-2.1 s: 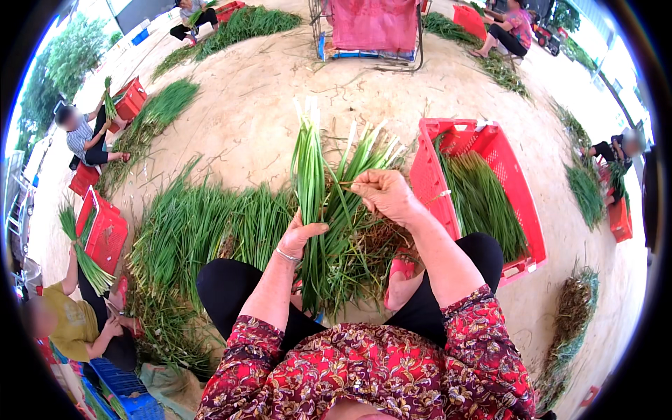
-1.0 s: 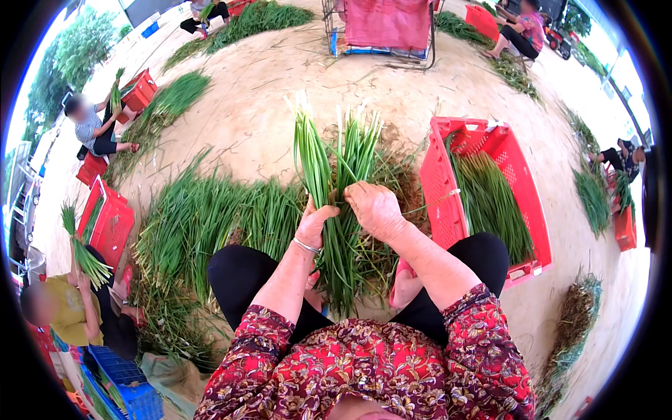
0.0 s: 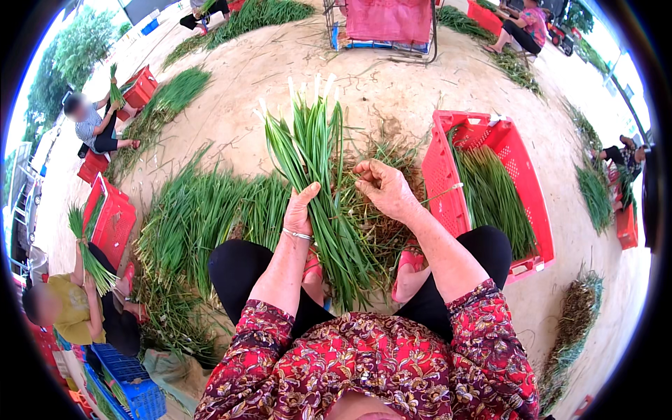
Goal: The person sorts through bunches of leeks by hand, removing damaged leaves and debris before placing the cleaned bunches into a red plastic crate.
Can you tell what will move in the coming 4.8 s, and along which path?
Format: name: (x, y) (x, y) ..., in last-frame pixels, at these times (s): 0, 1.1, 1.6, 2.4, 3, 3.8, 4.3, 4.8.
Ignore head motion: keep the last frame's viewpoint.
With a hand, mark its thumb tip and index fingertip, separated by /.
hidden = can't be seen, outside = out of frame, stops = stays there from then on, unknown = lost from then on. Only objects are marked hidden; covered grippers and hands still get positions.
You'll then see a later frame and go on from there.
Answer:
bunch of green leeks: (318, 187) (323, 194) (309, 197) (318, 187) (333, 190) (332, 200) (339, 195) (335, 194)
left hand: (315, 184)/(319, 176) (323, 190)/(329, 172) (299, 184)/(309, 162) (318, 196)/(327, 173) (330, 201)/(341, 182) (322, 197)/(344, 172) (334, 203)/(358, 184) (324, 202)/(355, 189)
right hand: (357, 188)/(357, 175) (366, 196)/(365, 192) (433, 205)/(431, 200) (352, 187)/(348, 170) (357, 192)/(345, 187) (394, 167)/(395, 170) (371, 171)/(368, 154) (369, 192)/(368, 193)

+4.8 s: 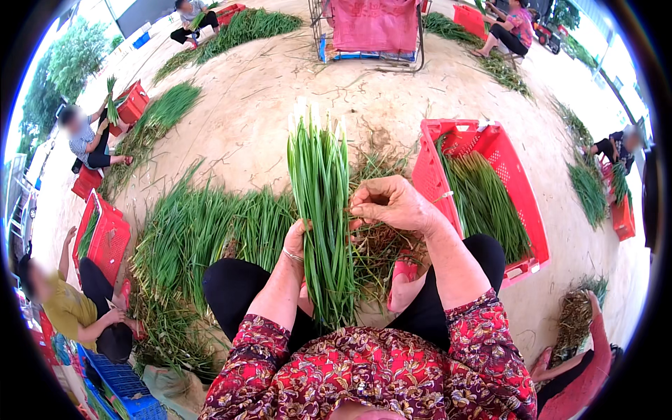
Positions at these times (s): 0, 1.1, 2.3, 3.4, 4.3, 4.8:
bunch of green leeks: (323, 210) (334, 209) (323, 208) (318, 209) (336, 209) (347, 211)
left hand: (313, 218)/(344, 203) (326, 234)/(358, 218) (318, 231)/(342, 213) (311, 219)/(343, 206) (336, 232)/(349, 220) (345, 235)/(355, 224)
right hand: (356, 207)/(355, 208) (382, 197)/(386, 197) (401, 157)/(401, 159) (400, 246)/(403, 235) (408, 143)/(407, 149) (394, 152)/(393, 153)

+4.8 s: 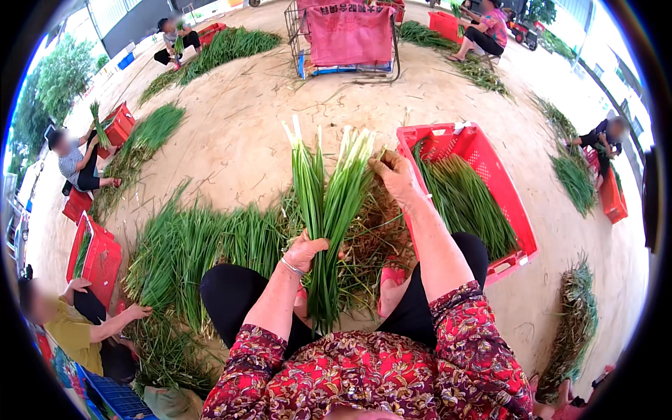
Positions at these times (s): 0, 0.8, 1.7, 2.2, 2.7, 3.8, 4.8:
bunch of green leeks: (328, 220) (311, 221) (321, 221) (330, 220) (362, 226) (385, 167) (382, 170)
small bunch of green leeks: hidden hidden hidden hidden (307, 221) (276, 238) (281, 234)
left hand: (327, 244)/(337, 233) (327, 236)/(328, 218) (335, 244)/(331, 230) (340, 243)/(332, 227) (327, 237)/(325, 218) (292, 234)/(285, 229) (300, 233)/(294, 230)
right hand: (369, 160)/(368, 161) (356, 198)/(355, 193) (419, 126)/(420, 127) (362, 160)/(360, 159) (384, 148)/(379, 149) (463, 129)/(457, 126) (461, 133)/(456, 132)

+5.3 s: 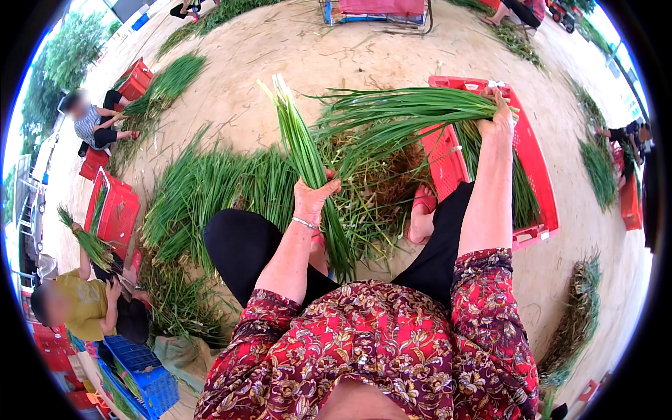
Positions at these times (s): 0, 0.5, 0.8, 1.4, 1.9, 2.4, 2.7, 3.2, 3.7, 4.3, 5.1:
bunch of green leeks: (412, 111) (416, 114) (416, 115) (409, 130) (430, 140) (399, 159) (404, 163) (391, 168) (393, 183) (404, 178) (386, 169)
small bunch of green leeks: (310, 168) (316, 163) (315, 163) (297, 190) (313, 158) (349, 156) (354, 157) (335, 149) (315, 146) (318, 148) (348, 157)
left hand: (337, 180)/(329, 173) (340, 186)/(335, 176) (334, 184)/(331, 176) (313, 178)/(310, 176) (330, 181)/(329, 167) (349, 187)/(349, 183) (354, 190)/(351, 181) (335, 171)/(343, 170) (329, 166)/(326, 164) (332, 167)/(331, 162) (347, 175)/(353, 169)
right hand: (497, 89)/(494, 88) (495, 88)/(492, 88) (493, 87)/(490, 88) (503, 84)/(500, 84) (457, 85)/(449, 86) (368, 125)/(373, 109) (380, 124)/(382, 118) (368, 144)/(368, 144) (356, 154)/(357, 153) (361, 146)/(373, 140) (390, 100)/(391, 100)

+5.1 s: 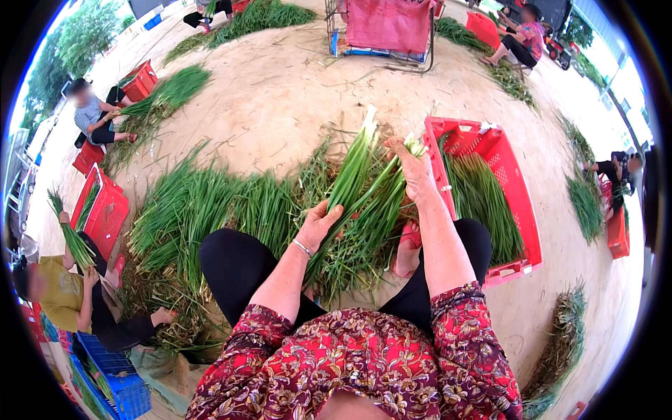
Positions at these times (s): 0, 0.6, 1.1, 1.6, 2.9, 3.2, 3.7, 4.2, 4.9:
bunch of green leeks: (380, 205) (373, 211) (374, 219) (385, 209) (435, 138) (430, 142) (423, 143) (428, 147) (425, 151)
small bunch of green leeks: (344, 191) (328, 190) (308, 174) (332, 181) hidden hidden hidden hidden hidden
left hand: (342, 208)/(347, 202) (326, 199)/(337, 196) (314, 186)/(321, 179) (340, 202)/(336, 192) (351, 258)/(347, 246) (357, 256)/(360, 245) (350, 232)/(356, 227) (333, 205)/(338, 200) (292, 191)/(297, 176)
right hand: (389, 141)/(389, 140) (390, 146)/(392, 145) (363, 168)/(365, 168) (382, 154)/(385, 149) (531, 154)/(515, 145) (529, 153)/(512, 142) (529, 152)/(512, 145) (528, 150)/(510, 144) (524, 148)/(506, 141)

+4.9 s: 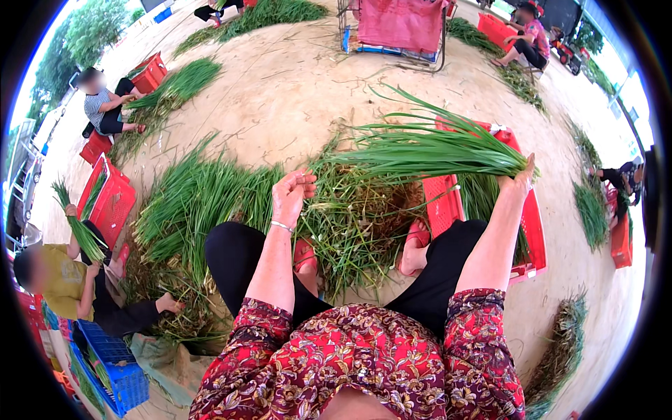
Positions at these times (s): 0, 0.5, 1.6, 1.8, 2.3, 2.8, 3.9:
bunch of green leeks: (436, 150) (438, 156) (352, 200) (327, 195) (242, 166) (272, 158) (356, 177)
left hand: (302, 184)/(308, 169) (306, 183)/(307, 185) (323, 224)/(370, 217) (294, 212)/(351, 189) (294, 186)/(286, 162) (334, 216)/(328, 178) (360, 255)/(361, 250)
right hand: (534, 151)/(517, 144) (532, 149)/(516, 144) (336, 260)/(335, 244) (329, 273)/(318, 260) (370, 196)/(366, 195) (367, 197)/(356, 204) (472, 127)/(468, 120)

